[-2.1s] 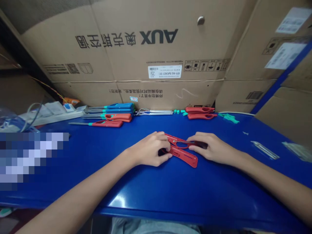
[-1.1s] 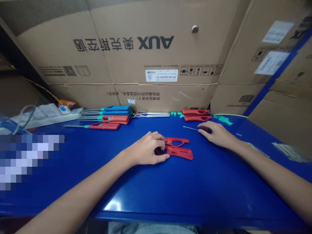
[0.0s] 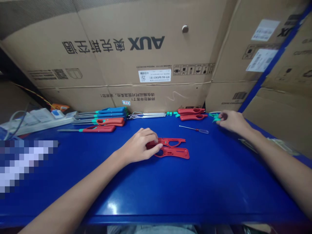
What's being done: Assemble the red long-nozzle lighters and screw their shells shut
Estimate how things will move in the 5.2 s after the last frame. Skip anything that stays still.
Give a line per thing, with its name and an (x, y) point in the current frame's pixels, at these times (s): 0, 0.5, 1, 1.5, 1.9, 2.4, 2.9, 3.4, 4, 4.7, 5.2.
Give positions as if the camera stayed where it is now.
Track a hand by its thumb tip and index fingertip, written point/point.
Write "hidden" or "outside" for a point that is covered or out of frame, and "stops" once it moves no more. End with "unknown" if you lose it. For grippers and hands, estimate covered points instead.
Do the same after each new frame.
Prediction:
red lighter shell half: (169, 151) (170, 150) (169, 152) (169, 152) (175, 157) stops
green plastic trigger: (217, 119) (174, 147) (173, 150) (172, 149) (172, 154) (172, 157) (172, 157) (172, 157) (171, 157) (171, 158) (169, 158)
left hand: (162, 146)/(158, 147) (169, 155)/(168, 149) (167, 148)/(168, 148) (160, 158)/(159, 148) (170, 165)/(166, 155) stops
right hand: (216, 122)/(217, 121) (178, 151)/(176, 148) (176, 155)/(173, 152) (178, 153)/(175, 151) (178, 158)/(176, 156) (179, 159)/(175, 158) (181, 160)/(177, 160) (179, 157)/(175, 160) (178, 156)/(175, 159) (178, 157)/(172, 158) (178, 161)/(169, 159)

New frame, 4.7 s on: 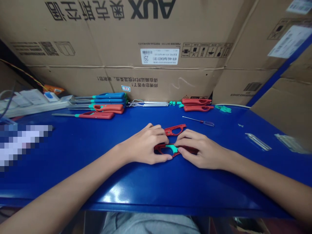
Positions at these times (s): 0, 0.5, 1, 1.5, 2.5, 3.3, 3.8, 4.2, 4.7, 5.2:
metal nozzle tube with wires: hidden hidden hidden hidden (158, 109) (170, 106) (161, 114) (158, 115) (161, 116) (158, 130)
left hand: (172, 159)/(167, 147) (172, 158)/(168, 147) (172, 158)/(168, 146) (152, 123)/(150, 117) (153, 111)/(153, 110) (172, 118)/(173, 119) (174, 124)/(174, 123) (168, 120)/(168, 115) (150, 110)/(148, 112) (162, 138)/(161, 135)
right hand: (180, 148)/(174, 149) (181, 152)/(171, 150) (181, 154)/(173, 151) (182, 152)/(175, 149) (185, 145)/(180, 143) (181, 141)/(176, 134) (182, 144)/(176, 132) (185, 139)/(181, 136) (189, 132)/(185, 130) (188, 136)/(183, 134)

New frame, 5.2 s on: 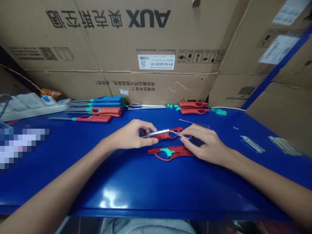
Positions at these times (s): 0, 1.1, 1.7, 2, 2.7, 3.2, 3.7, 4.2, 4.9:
metal nozzle tube with wires: (155, 133) (157, 147) (156, 147) (156, 147) (148, 145) (144, 144) (145, 148) (144, 149) (136, 157)
left hand: (159, 142)/(158, 138) (166, 151)/(167, 147) (166, 149)/(167, 146) (166, 148)/(168, 148) (159, 144)/(160, 146) (153, 145)/(153, 147) (155, 150)/(155, 148) (148, 150)/(151, 149) (150, 155)/(150, 154)
right hand: (184, 139)/(179, 137) (181, 145)/(177, 144) (180, 147)/(176, 145) (180, 146)/(178, 147) (180, 147)/(175, 139) (183, 144)/(180, 141) (182, 144)/(179, 143) (182, 143)/(177, 141) (182, 147)/(178, 148)

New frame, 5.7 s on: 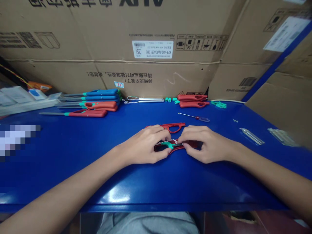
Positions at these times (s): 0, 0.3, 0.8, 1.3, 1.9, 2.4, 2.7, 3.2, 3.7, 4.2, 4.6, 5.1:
metal nozzle tube with wires: hidden hidden hidden hidden hidden hidden hidden (128, 150) (126, 150) (127, 149) (128, 148) (142, 144)
left hand: (171, 149)/(170, 145) (168, 149)/(172, 143) (166, 149)/(172, 144) (165, 149)/(168, 145) (164, 149)/(169, 145) (165, 148)/(169, 145) (165, 148)/(168, 145) (164, 149)/(168, 146) (162, 149)/(167, 146) (164, 148)/(168, 149) (166, 146)/(168, 149) (154, 149)/(157, 143)
right hand: (186, 144)/(178, 147) (185, 145)/(177, 146) (182, 145)/(175, 147) (181, 145)/(176, 148) (181, 145)/(174, 148) (180, 145)/(174, 147) (179, 145)/(173, 146) (179, 146)/(172, 149) (177, 147)/(174, 149) (180, 149)/(175, 151) (179, 148)/(174, 152) (180, 151)/(173, 150)

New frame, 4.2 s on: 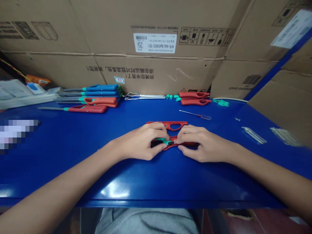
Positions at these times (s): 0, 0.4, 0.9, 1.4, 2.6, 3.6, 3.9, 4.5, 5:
red lighter shell half: (174, 143) (173, 143) (174, 143) (175, 145) (175, 146) (175, 146) (175, 145) (175, 146) (176, 152)
green plastic trigger: (165, 142) (166, 142) (166, 142) (169, 144) (169, 144) (168, 144) (168, 144) (168, 146) (170, 149)
metal nozzle tube with wires: (127, 145) (128, 145) (142, 140) (138, 142) (139, 140) (140, 141) (147, 140) (138, 140) (137, 142)
left hand: (165, 145)/(168, 146) (166, 144)/(169, 146) (154, 146)/(157, 140) (147, 147)/(154, 142) (149, 141)/(152, 143) (154, 145)/(156, 141) (163, 146)/(159, 144) (167, 140)/(164, 146) (170, 143)/(164, 151)
right hand: (181, 146)/(175, 148) (180, 146)/(175, 149) (180, 149)/(174, 148) (179, 150)/(171, 150) (178, 150)/(171, 150) (177, 151)/(170, 149) (176, 151)/(170, 141) (176, 148)/(170, 144) (178, 147)/(176, 150)

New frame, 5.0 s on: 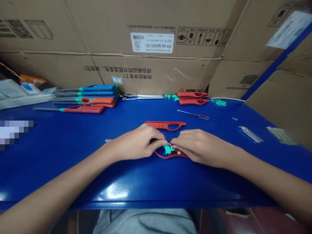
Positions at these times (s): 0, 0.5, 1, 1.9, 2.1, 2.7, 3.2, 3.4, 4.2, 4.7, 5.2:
red lighter shell half: (174, 152) (176, 158) (177, 164) (177, 160) (173, 161) (173, 160) (174, 160) (175, 160) (175, 150) (175, 149) (174, 147)
green plastic trigger: (168, 150) (169, 154) (170, 159) (170, 157) (169, 159) (167, 158) (166, 158) (167, 158) (170, 149) stops
metal nozzle tube with wires: (135, 143) (135, 145) (136, 147) (136, 145) (135, 146) (134, 146) (138, 149) (137, 150) (142, 141) stops
left hand: (167, 143)/(162, 151) (167, 146)/(163, 156) (168, 151)/(167, 160) (169, 151)/(168, 156) (167, 152)/(165, 157) (163, 159)/(160, 156) (149, 159)/(161, 150) (143, 157)/(150, 148) (153, 148)/(153, 147) (148, 144)/(150, 145) (148, 143)/(150, 145)
right hand: (176, 147)/(174, 151) (180, 152)/(180, 157) (178, 157)/(179, 162) (174, 145)/(175, 150) (170, 147)/(169, 150) (170, 149)/(169, 153) (174, 149)/(172, 154) (177, 151)/(172, 151) (174, 158)/(170, 149) (174, 159)/(171, 149) (172, 157)/(168, 141)

